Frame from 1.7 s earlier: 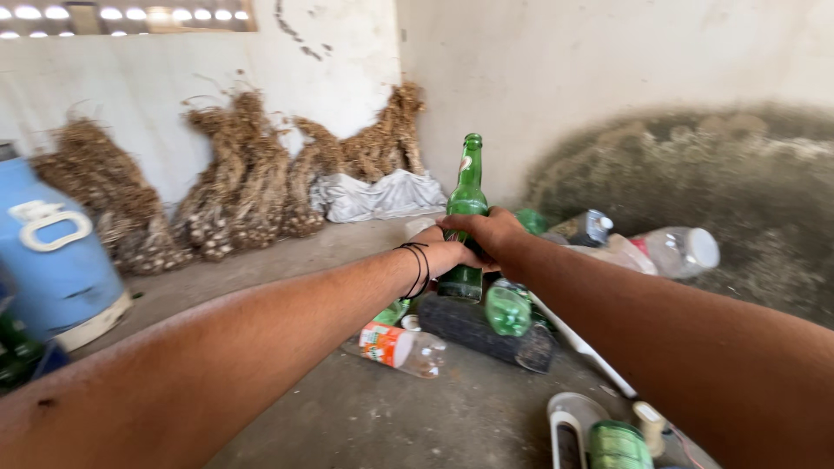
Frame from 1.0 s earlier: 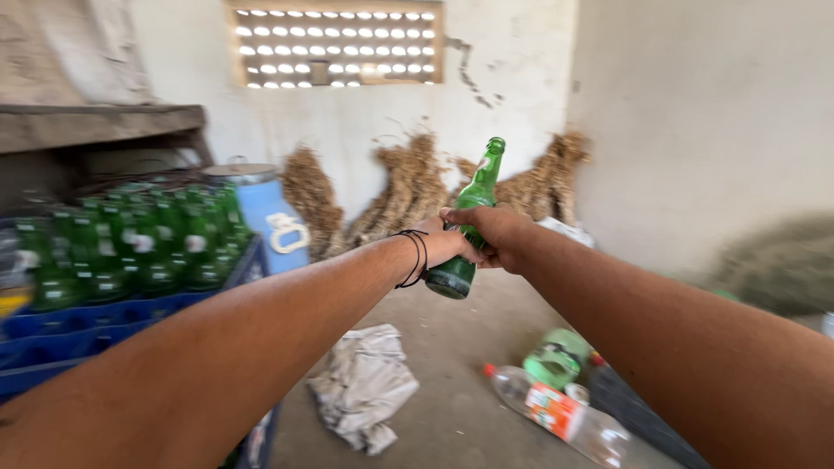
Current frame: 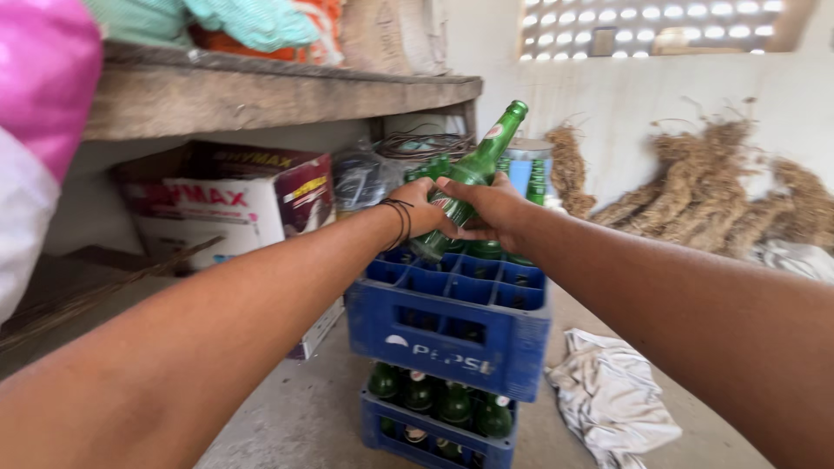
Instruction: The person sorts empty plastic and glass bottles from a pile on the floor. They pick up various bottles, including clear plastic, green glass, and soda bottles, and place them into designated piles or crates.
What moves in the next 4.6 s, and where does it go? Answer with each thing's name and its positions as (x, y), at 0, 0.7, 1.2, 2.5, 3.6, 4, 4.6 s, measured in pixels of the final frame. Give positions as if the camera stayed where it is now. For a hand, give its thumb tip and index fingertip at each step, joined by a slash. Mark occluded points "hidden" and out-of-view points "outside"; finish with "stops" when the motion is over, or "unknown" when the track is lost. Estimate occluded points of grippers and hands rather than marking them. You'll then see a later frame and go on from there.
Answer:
green glass Mountain Dew bottle: (465, 186) (429, 184) (397, 207) hidden hidden hidden hidden
left hand: (455, 237)/(438, 196) (429, 234)/(408, 201) (404, 255)/(397, 244) (530, 195)/(503, 191) outside outside unknown
right hand: (441, 181)/(471, 181) (399, 213)/(428, 186) (375, 238)/(400, 214) (535, 206)/(525, 193) outside unknown

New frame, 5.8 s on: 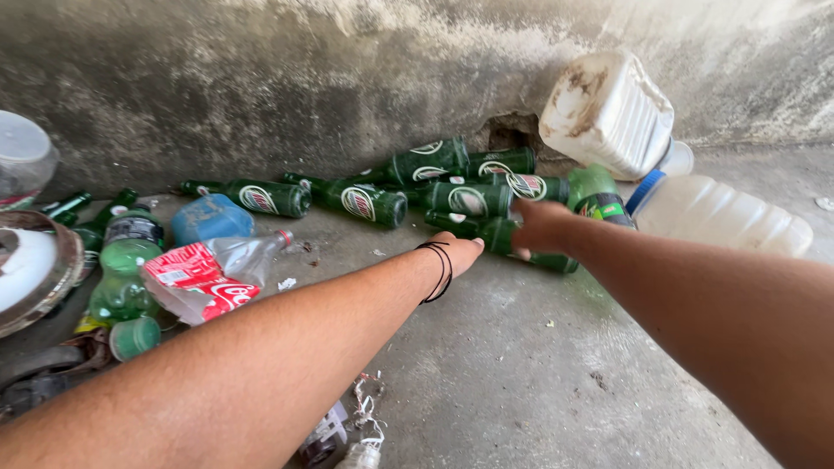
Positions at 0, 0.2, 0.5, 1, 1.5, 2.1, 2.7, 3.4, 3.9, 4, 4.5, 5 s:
green glass Mountain Dew bottle: (508, 241) (505, 269) (499, 286) (453, 260) (315, 219) outside outside hidden hidden hidden hidden hidden
left hand: (479, 242)/(458, 248) (470, 247)/(456, 258) (467, 256)/(457, 268) (438, 230)/(439, 253) (298, 170)/(322, 196) outside outside unknown
right hand: (525, 254)/(514, 212) (492, 262)/(502, 225) (478, 296)/(480, 259) (433, 263)/(439, 236) (283, 210)/(309, 188) outside unknown

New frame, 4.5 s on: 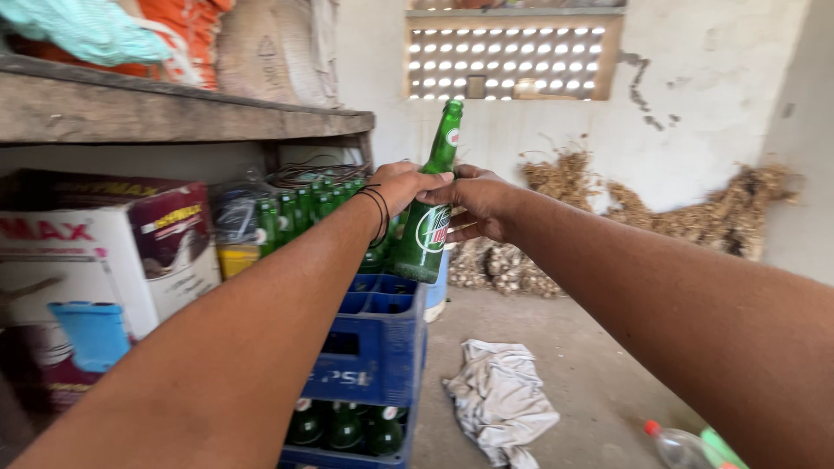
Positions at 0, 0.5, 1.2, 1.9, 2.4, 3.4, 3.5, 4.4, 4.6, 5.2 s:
green glass Mountain Dew bottle: (429, 206) (368, 203) (332, 238) hidden hidden hidden hidden hidden hidden hidden
left hand: (449, 178)/(431, 184) (391, 196)/(376, 166) (344, 241)/(340, 230) (367, 217)/(338, 184) (470, 207)/(455, 160) outside outside unknown
right hand: (420, 199)/(433, 178) (367, 212)/(378, 177) (328, 262)/(332, 240) (367, 227)/(366, 214) (489, 219)/(492, 169) outside outside unknown

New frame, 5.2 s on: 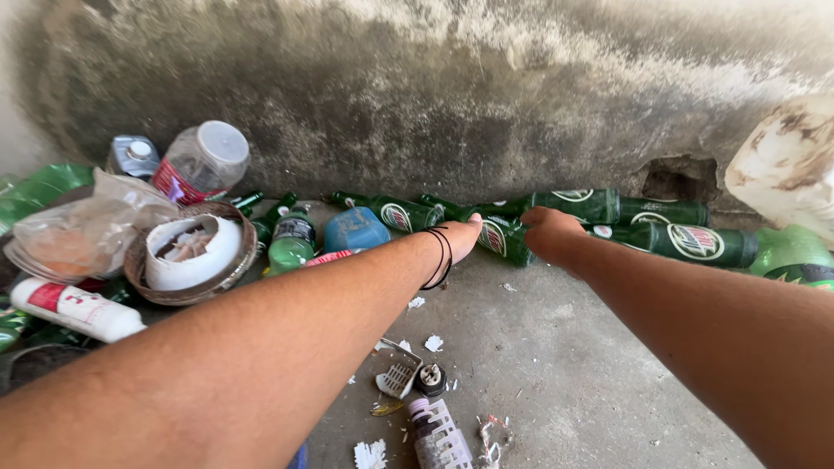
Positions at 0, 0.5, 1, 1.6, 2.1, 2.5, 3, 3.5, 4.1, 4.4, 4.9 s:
green glass Mountain Dew bottle: (487, 233) (473, 253) (472, 262) (461, 264) (379, 253) (189, 237) outside outside hidden hidden hidden
left hand: (478, 214)/(463, 232) (456, 235)/(435, 251) (458, 249)/(467, 264) (450, 240)/(444, 262) (376, 226)/(378, 248) (191, 218)/(221, 219) outside outside unknown
right hand: (536, 238)/(525, 220) (503, 242)/(512, 238) (470, 245)/(490, 273) (451, 235)/(474, 262) (371, 208)/(407, 245) (189, 197)/(235, 237) outside outside unknown

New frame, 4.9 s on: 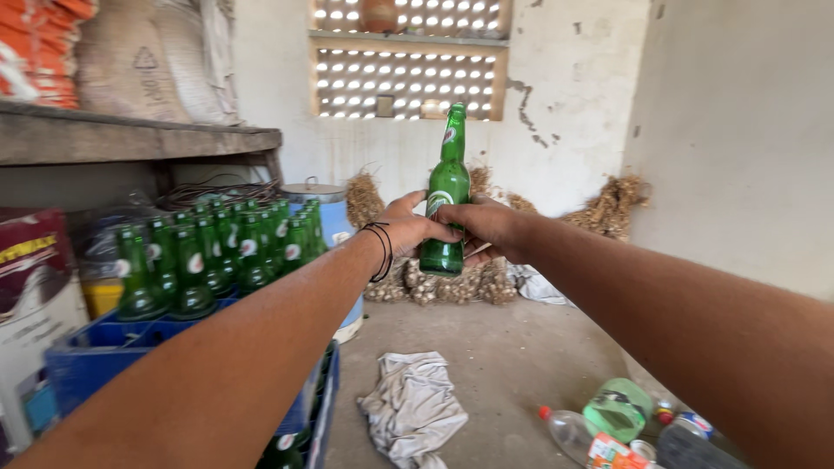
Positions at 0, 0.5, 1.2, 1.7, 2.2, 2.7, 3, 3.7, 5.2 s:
green glass Mountain Dew bottle: (447, 198) (358, 196) (316, 215) (288, 240) (278, 269) hidden hidden hidden hidden
left hand: (456, 239)/(434, 195) (366, 241)/(352, 206) (323, 265)/(304, 230) (300, 270)/(281, 238) (290, 248)/(269, 223) (336, 212)/(309, 176) (431, 226)/(404, 190) (687, 303)/(657, 262) outside
right hand: (440, 213)/(438, 225) (347, 220)/(360, 217) (303, 251)/(322, 233) (284, 260)/(295, 253) (291, 251)/(290, 256) (372, 217)/(370, 201) (454, 231)/(464, 200) (723, 307)/(730, 270) outside

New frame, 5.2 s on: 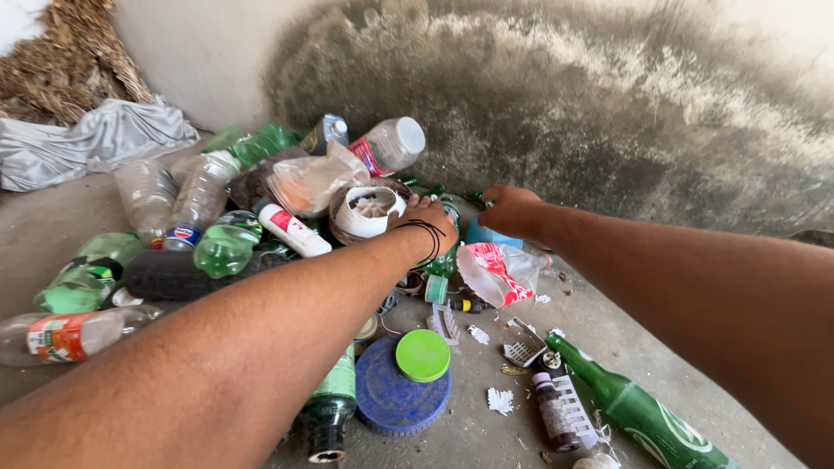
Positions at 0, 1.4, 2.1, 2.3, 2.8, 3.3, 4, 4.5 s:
green plastic bottle with black label: (444, 234) (445, 236) (512, 196) (537, 200) (545, 201) (524, 171) (463, 157) (679, 213)
left hand: (450, 217)/(436, 199) (436, 230)/(430, 243) (518, 198)/(512, 218) (543, 201)/(534, 219) (549, 212)/(542, 226) (532, 191)/(526, 205) (470, 190)/(475, 195) (671, 255)/(669, 254)
right hand: (484, 223)/(486, 202) (442, 216)/(446, 236) (527, 199)/(519, 209) (550, 202)/(542, 213) (558, 208)/(551, 215) (536, 171)/(534, 188) (478, 175)/(482, 186) (659, 206)/(684, 239)

